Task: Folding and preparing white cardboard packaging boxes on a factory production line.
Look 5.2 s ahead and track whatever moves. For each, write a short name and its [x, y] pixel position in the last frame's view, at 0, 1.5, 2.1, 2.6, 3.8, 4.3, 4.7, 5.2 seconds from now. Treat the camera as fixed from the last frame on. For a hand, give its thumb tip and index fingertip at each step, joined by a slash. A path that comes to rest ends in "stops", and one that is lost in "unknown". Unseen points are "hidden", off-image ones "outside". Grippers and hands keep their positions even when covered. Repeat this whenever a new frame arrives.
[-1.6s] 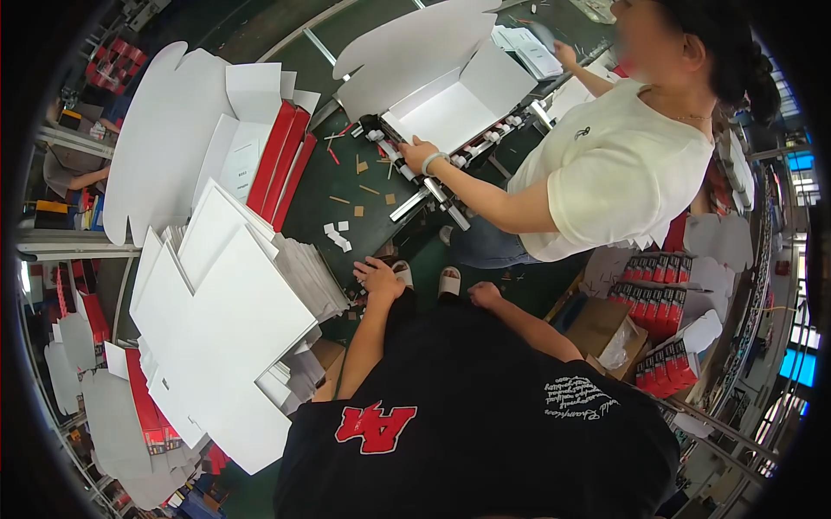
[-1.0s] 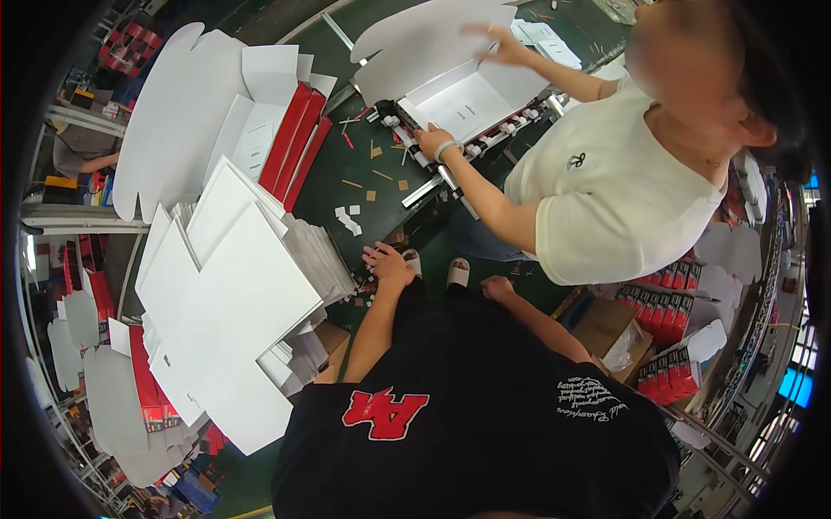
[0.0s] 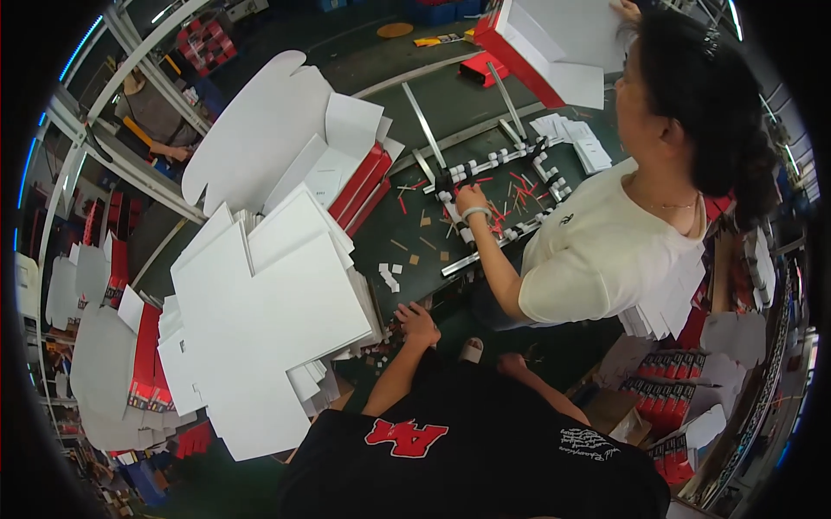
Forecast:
right hand: [499, 364]/[503, 363] [502, 360]/[506, 359] [500, 362]/[503, 362] [501, 363]/[504, 363] [490, 368]/[492, 370] [457, 339]/[457, 329] [427, 332]/[418, 317] [430, 332]/[425, 320]

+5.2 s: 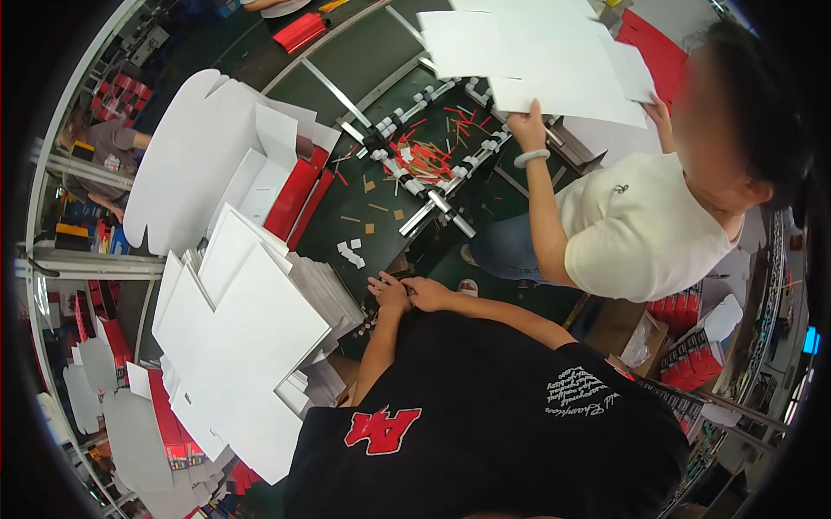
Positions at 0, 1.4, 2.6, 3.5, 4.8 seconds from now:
right hand: [413, 296]/[404, 284] [423, 311]/[426, 305] [428, 309]/[431, 304] [424, 300]/[424, 283] [425, 302]/[428, 288]

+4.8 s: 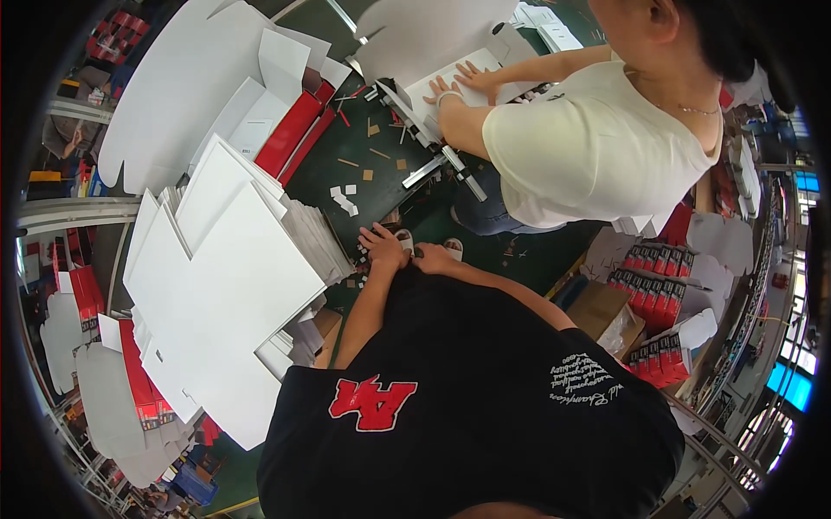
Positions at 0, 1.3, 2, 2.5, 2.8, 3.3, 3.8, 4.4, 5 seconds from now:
left hand: [411, 252]/[375, 223] [411, 252]/[375, 227] [402, 228]/[375, 216] [397, 204]/[388, 214] stops
right hand: [414, 260]/[418, 245] [415, 256]/[415, 234] [407, 242]/[398, 214] [404, 243]/[394, 203] [406, 244]/[393, 207] [410, 245]/[396, 204] [416, 245]/[396, 204] [404, 238]/[396, 204] [403, 236]/[393, 203]

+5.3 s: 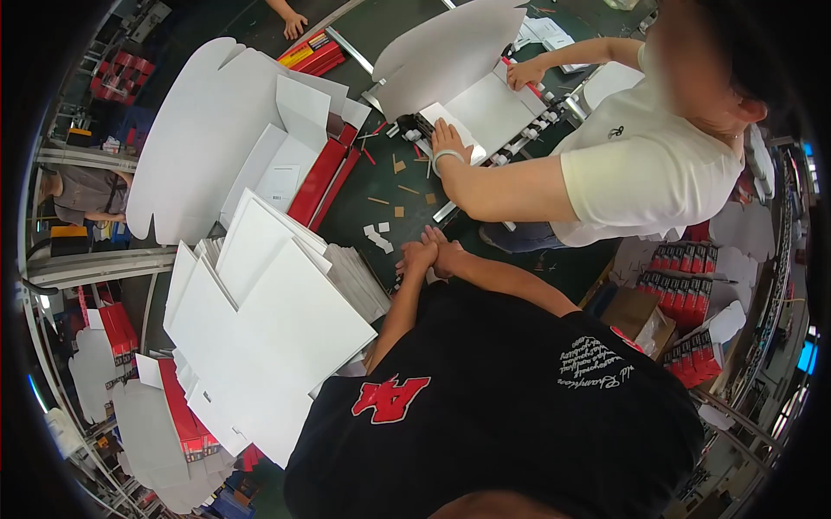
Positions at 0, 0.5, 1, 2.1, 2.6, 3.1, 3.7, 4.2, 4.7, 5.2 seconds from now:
left hand: [432, 235]/[406, 249] [429, 238]/[407, 248] [431, 236]/[417, 247] [452, 234]/[414, 244] [449, 244]/[410, 242] [444, 249]/[400, 249] [448, 256]/[400, 256] [452, 243]/[404, 242] [466, 264]/[459, 252] [459, 290]/[456, 295]
right hand: [434, 271]/[427, 235] [430, 272]/[426, 236] [437, 273]/[428, 234] [441, 309]/[448, 307] [444, 323]/[457, 312] [457, 316]/[449, 306] [342, 303]/[319, 294] [446, 276]/[444, 269] [467, 306]/[465, 288] [467, 297]/[454, 303]

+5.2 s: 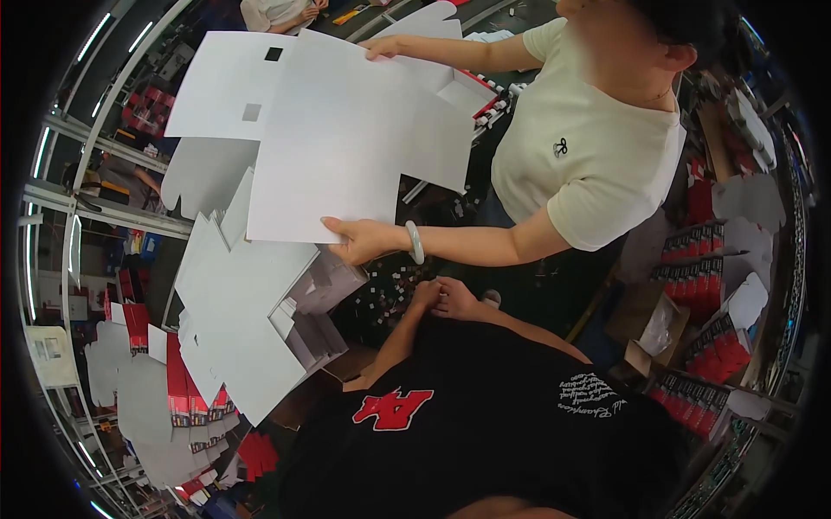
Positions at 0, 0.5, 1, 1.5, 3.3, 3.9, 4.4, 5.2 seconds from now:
left hand: [444, 279]/[444, 287] [418, 257]/[392, 242] [428, 257]/[390, 244] [430, 263]/[390, 244] unknown
right hand: [443, 274]/[434, 284] [424, 254]/[417, 258] [418, 259]/[416, 262] [419, 262]/[417, 264] [413, 269]/[415, 267] [414, 268]/[415, 267] [415, 264]/[414, 265] [423, 264]/[421, 267]

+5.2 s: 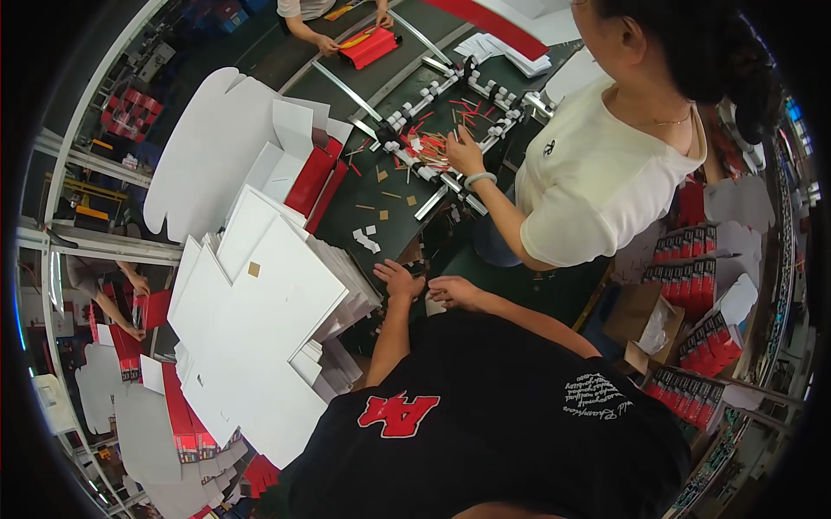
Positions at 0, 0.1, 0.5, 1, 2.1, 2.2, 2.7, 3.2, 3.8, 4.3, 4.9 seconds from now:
flat white die-cut cardboard box blank: [575, 78] [575, 78] [575, 78] [575, 78] [575, 78] [575, 78] [575, 78] [575, 78] [575, 78] [609, 60] [617, 9]
left hand: [427, 277]/[387, 260] [427, 278]/[386, 260] [428, 278]/[388, 261] [428, 279]/[388, 262] [402, 262]/[365, 270] [414, 268]/[374, 273] [386, 291]/[362, 296] [452, 89]/[439, 86] [540, 119]/[535, 108] [539, 117]/[534, 112] [615, 91]/[611, 92]
right hand: [434, 282]/[430, 284] [435, 282]/[431, 285] [440, 282]/[436, 283] [440, 283]/[437, 286] [489, 225]/[486, 227] [529, 211]/[526, 209] [656, 178]/[677, 196] [659, 179]/[670, 196] [532, 114]/[544, 91] [553, 102]/[559, 105] [587, 49]/[588, 44]

